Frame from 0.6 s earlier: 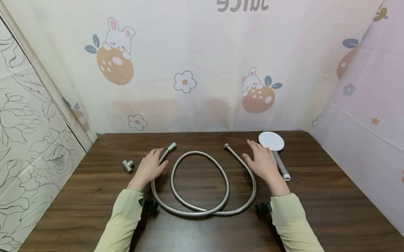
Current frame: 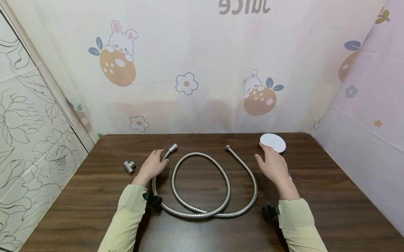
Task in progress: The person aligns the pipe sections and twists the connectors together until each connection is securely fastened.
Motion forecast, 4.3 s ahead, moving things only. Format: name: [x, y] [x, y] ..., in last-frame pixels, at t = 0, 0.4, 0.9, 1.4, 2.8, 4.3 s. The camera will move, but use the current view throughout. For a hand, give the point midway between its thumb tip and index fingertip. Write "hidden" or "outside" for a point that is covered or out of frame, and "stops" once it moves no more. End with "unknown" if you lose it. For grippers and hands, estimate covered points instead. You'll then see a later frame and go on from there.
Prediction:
flexible metal shower hose: [193, 216] [193, 216] [193, 216] [193, 216] [193, 218] [197, 227]
right hand: [266, 149] [273, 149] [280, 150] [285, 153] [288, 167] [276, 163]

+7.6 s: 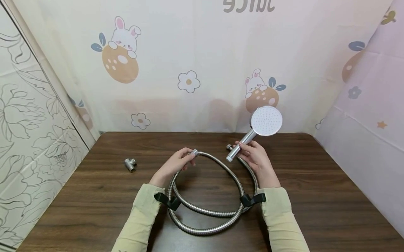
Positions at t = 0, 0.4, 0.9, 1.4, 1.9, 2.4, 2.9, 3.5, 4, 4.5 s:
chrome shower head with white face: [255, 131] [251, 130] [243, 131] [241, 129] [241, 128] [239, 125] [236, 124] [236, 125] [239, 126] [239, 127]
left hand: [201, 156] [203, 155] [204, 155] [205, 155] [207, 156] [207, 157] [208, 158] stops
right hand: [247, 142] [243, 142] [235, 144] [234, 141] [233, 139] [231, 137] stops

